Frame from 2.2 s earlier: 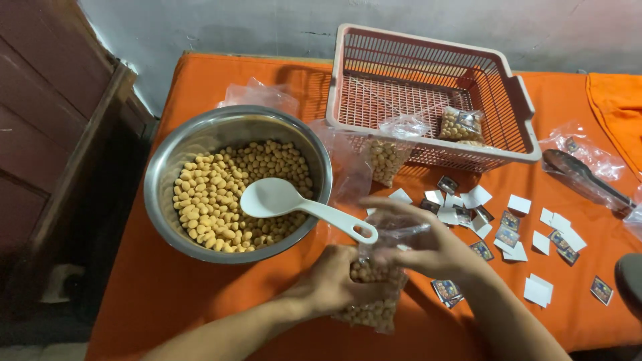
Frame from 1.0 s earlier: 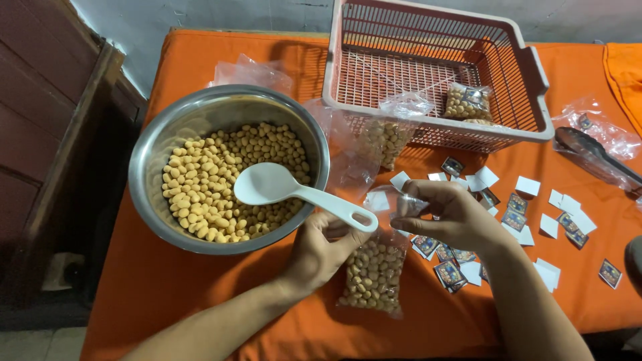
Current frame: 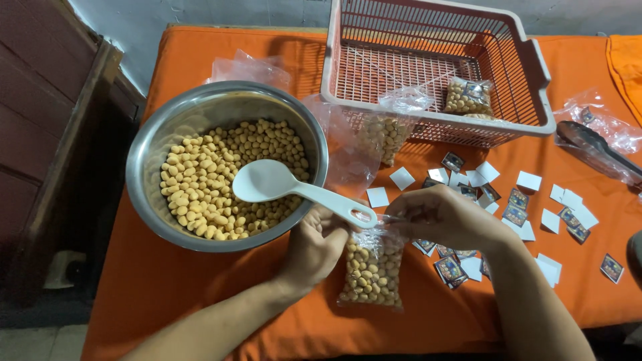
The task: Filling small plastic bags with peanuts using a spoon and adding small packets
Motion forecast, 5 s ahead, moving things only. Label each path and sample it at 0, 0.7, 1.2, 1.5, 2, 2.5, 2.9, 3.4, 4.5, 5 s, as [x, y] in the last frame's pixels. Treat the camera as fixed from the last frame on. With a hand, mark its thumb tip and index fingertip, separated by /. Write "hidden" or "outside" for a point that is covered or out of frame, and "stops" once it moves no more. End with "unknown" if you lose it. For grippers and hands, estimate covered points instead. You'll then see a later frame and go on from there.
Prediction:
left hand: [356, 225]/[366, 229] [375, 231]/[364, 203] [365, 219]/[373, 220] [370, 229]/[371, 215] [369, 230]/[370, 205] [368, 225]/[365, 211] [367, 223]/[365, 216] [371, 239]/[372, 214] [375, 232]/[362, 223] [367, 225]/[361, 215]
right hand: [397, 230]/[390, 226] [396, 233]/[386, 226] [394, 235]/[392, 230] [397, 235]/[398, 234] [391, 228]/[388, 219] [380, 249]/[381, 246] [375, 247]/[359, 246] [384, 229]/[375, 223] [383, 236]/[378, 224] [380, 227]/[385, 224]

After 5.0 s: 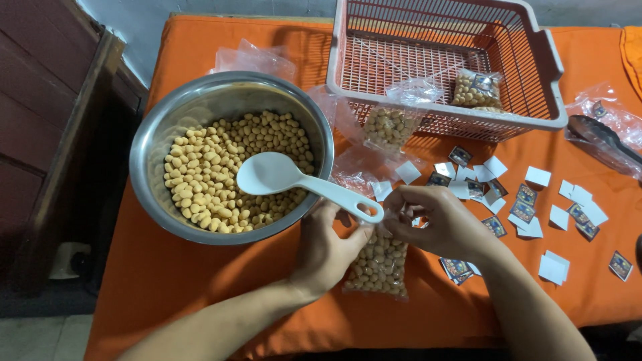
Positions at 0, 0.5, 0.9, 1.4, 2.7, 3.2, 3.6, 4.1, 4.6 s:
clear bag of peanuts: [376, 264] [382, 261] [381, 263] [382, 263] [393, 271] [391, 270] [391, 271] [393, 250] [385, 256]
small printed label packet: hidden hidden hidden hidden [409, 210] [404, 218] [405, 220] [395, 230] [397, 227]
left hand: [371, 220]/[365, 210] [384, 232]/[382, 220] [374, 229]/[375, 203] [383, 241]/[379, 207] [382, 305]/[384, 258] [379, 305]/[379, 259] [379, 303]/[377, 261] [406, 271]/[379, 232] [409, 263]/[377, 232]
right hand: [385, 222]/[389, 219] [389, 215]/[393, 215] [384, 230]/[385, 221] [387, 227]/[389, 223] [411, 217]/[418, 203] [413, 221]/[408, 218] [420, 227]/[406, 221] [399, 228]/[387, 204] [387, 231]/[384, 205]

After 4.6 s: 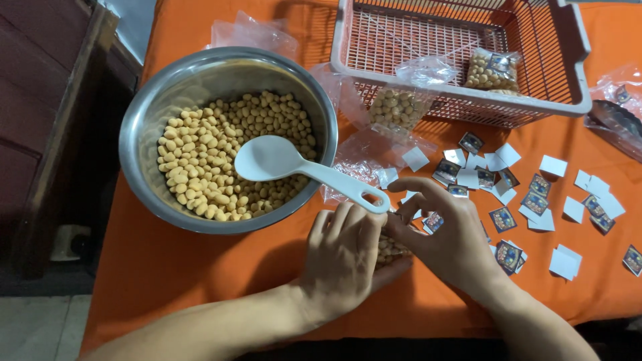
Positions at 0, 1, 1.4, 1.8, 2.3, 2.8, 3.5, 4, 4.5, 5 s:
clear bag of peanuts: [389, 246] [382, 236] [374, 237] [373, 237] [369, 240] [369, 240] [375, 239] [389, 249] [518, 205] [485, 50]
small printed label packet: [403, 216] [408, 211] [396, 219] [394, 221] [390, 237] [390, 236] [387, 231] hidden hidden hidden
left hand: [415, 253]/[381, 221] [405, 257]/[381, 208] [398, 262]/[379, 196] [396, 263]/[381, 198] [391, 261]/[384, 202] [391, 263]/[384, 200] [394, 265]/[382, 190] [385, 269]/[394, 193] [403, 249]/[391, 212] [400, 260]/[389, 234]
right hand: [391, 219]/[390, 192] [409, 221]/[407, 180] [407, 223]/[390, 187] [405, 222]/[388, 192] [397, 242]/[380, 213] [396, 235]/[381, 216] [384, 224]/[385, 194] [387, 248]/[378, 183] [502, 198]/[489, 140] [462, 75]/[452, 50]

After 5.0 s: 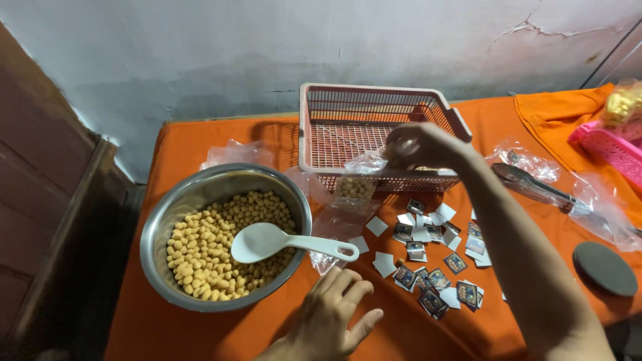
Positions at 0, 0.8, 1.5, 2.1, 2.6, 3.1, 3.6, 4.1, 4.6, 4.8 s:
clear bag of peanuts: [400, 152] [380, 167] stops
clear bag of peanuts: [356, 186] [356, 186] [356, 186] [356, 186] [356, 186] [359, 191] [393, 230] [364, 283] [370, 300] [371, 309]
left hand: [381, 312]/[370, 292] [379, 313]/[370, 290] [380, 312]/[374, 294] [355, 299]/[359, 273] [370, 273]/[325, 247] [353, 235]/[330, 219] [389, 277]/[359, 242] [391, 303]/[373, 272] [384, 300]/[377, 286] [383, 301]/[380, 287]
right hand: [397, 163]/[386, 148] [419, 148]/[411, 150] [369, 162]/[347, 160] [365, 217]/[368, 200] [357, 222]/[349, 214] [370, 182]/[381, 148] [409, 201]/[406, 183] [388, 233]/[368, 219] [364, 241]/[362, 242] [367, 227]/[367, 225]

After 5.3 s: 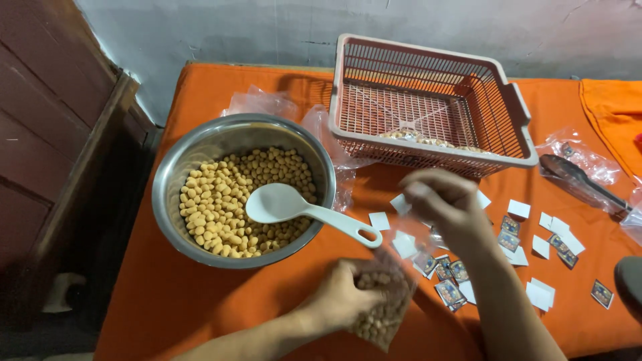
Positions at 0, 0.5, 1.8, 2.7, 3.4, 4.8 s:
clear bag of peanuts: [383, 301] [381, 297] [367, 285] [368, 287] [368, 282] [370, 281]
left hand: [402, 293]/[401, 280] [400, 283]/[400, 273] [361, 234]/[362, 224] [348, 251]/[363, 264] [358, 237]/[352, 212] [371, 239]/[362, 223]
right hand: [413, 191]/[405, 189] [425, 197]/[416, 182] [379, 234]/[379, 234] [389, 250]/[380, 231] [383, 236]/[372, 218] [377, 245]/[374, 228]

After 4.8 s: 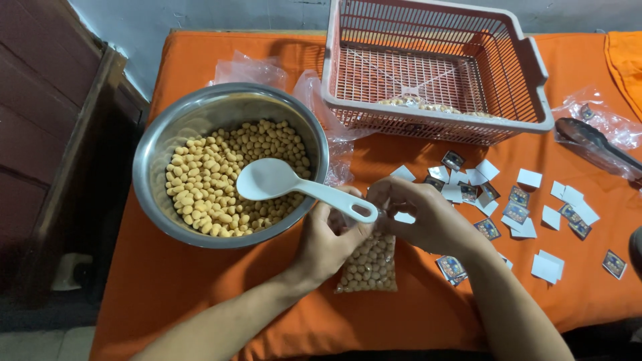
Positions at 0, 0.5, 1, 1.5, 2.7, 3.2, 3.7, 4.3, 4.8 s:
small printed label packet: hidden hidden hidden hidden hidden hidden [433, 188] [431, 190] [385, 245]
left hand: [368, 216]/[359, 199] [363, 213]/[350, 200] [368, 235]/[371, 215] [367, 227]/[366, 215] [373, 296]/[373, 226] [374, 282]/[382, 229] [374, 284]/[379, 233] [373, 282]/[378, 231] [380, 283]/[381, 224]
right hand: [375, 222]/[372, 204] [376, 220]/[376, 214] [379, 212]/[377, 214] [378, 209]/[374, 208] [384, 230]/[387, 231] [414, 181]/[414, 184] [443, 186]/[443, 172] [430, 189]/[434, 185] [387, 240]/[387, 235]

